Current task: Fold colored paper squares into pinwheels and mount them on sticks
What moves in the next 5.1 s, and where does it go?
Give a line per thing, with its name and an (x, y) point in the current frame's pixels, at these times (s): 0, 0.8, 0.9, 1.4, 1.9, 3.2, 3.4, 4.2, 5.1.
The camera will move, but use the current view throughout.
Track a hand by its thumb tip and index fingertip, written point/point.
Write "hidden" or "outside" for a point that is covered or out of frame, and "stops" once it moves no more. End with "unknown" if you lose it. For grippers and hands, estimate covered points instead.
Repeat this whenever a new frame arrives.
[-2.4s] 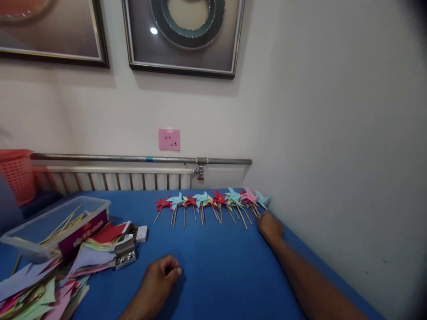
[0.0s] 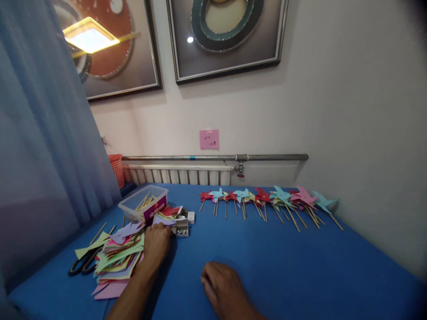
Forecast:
pink paper square for a pinwheel: hidden hidden hidden (167, 223) (204, 234) (222, 243) (223, 245) (226, 246) (224, 243)
left hand: (168, 229)/(169, 232) (169, 228)/(171, 230) (169, 226)/(170, 230) (163, 223)/(166, 225) (201, 230)/(202, 233) (215, 231)/(213, 234) (212, 233)/(215, 236) (217, 238)/(219, 243) (220, 235)/(216, 241)
right hand: (209, 279)/(204, 283) (209, 278)/(204, 282) (209, 278)/(205, 282) (209, 279)/(204, 283) (223, 238)/(210, 241) (223, 235)/(219, 238) (222, 235)/(219, 237) (224, 236)/(219, 237) (223, 238)/(221, 242)

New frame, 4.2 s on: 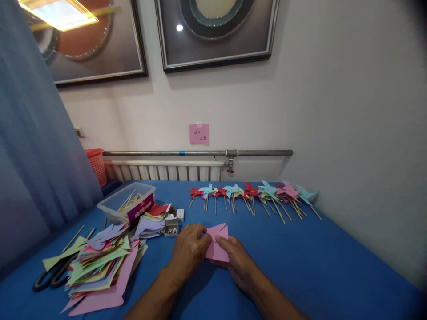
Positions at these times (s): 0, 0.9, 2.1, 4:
right hand: (214, 233)/(209, 234) (213, 236)/(211, 239) (218, 228)/(216, 240) (209, 234)/(211, 244)

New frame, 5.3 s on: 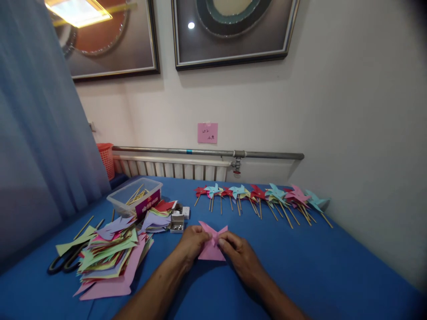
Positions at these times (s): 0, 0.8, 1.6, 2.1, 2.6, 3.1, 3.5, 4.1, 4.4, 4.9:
pink paper square for a pinwheel: (213, 241) (214, 244) (215, 245) (208, 239) (205, 233) (210, 235) (207, 232) (214, 236) (208, 231) (216, 230)
left hand: (214, 235)/(207, 238) (217, 238)/(212, 240) (219, 240)/(210, 242) (209, 233)/(202, 235) (206, 228)/(199, 231) (212, 232)/(206, 235) (209, 228)/(203, 232) (216, 232)/(209, 236) (212, 229)/(206, 233) (217, 231)/(211, 238)
right hand: (219, 239)/(218, 249) (218, 240)/(222, 248) (219, 240)/(222, 245) (221, 245)/(213, 226) (213, 254)/(210, 241) (217, 244)/(215, 249) (214, 248)/(209, 239) (219, 236)/(217, 240) (214, 250)/(206, 242) (218, 235)/(217, 240)

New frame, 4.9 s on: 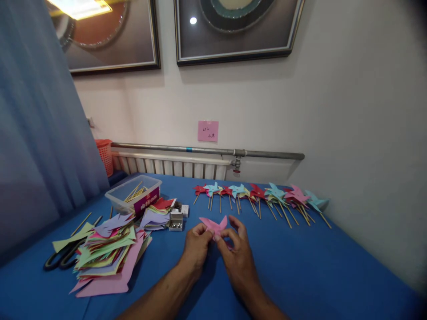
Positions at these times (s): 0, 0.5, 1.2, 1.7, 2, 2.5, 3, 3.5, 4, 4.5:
pink paper square for a pinwheel: (215, 228) (215, 228) (218, 237) (219, 239) (221, 239) (220, 241) (219, 240) (221, 239) stops

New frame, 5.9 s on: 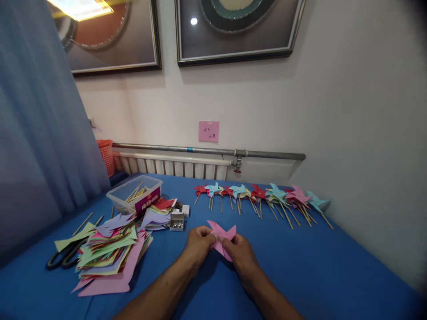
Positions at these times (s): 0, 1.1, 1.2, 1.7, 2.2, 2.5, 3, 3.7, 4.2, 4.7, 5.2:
silver thumbtack: hidden hidden hidden hidden hidden hidden (195, 220) (208, 231) (217, 239) (216, 234) (219, 237)
left hand: (221, 232)/(214, 239) (186, 219)/(187, 224) (178, 219)/(178, 224) (175, 228)/(179, 230) (177, 226)/(180, 229) (177, 222)/(178, 227) (196, 218)/(195, 226) (213, 242)/(217, 246) (213, 238)/(217, 244) (215, 235)/(217, 236) (218, 237)/(219, 239)

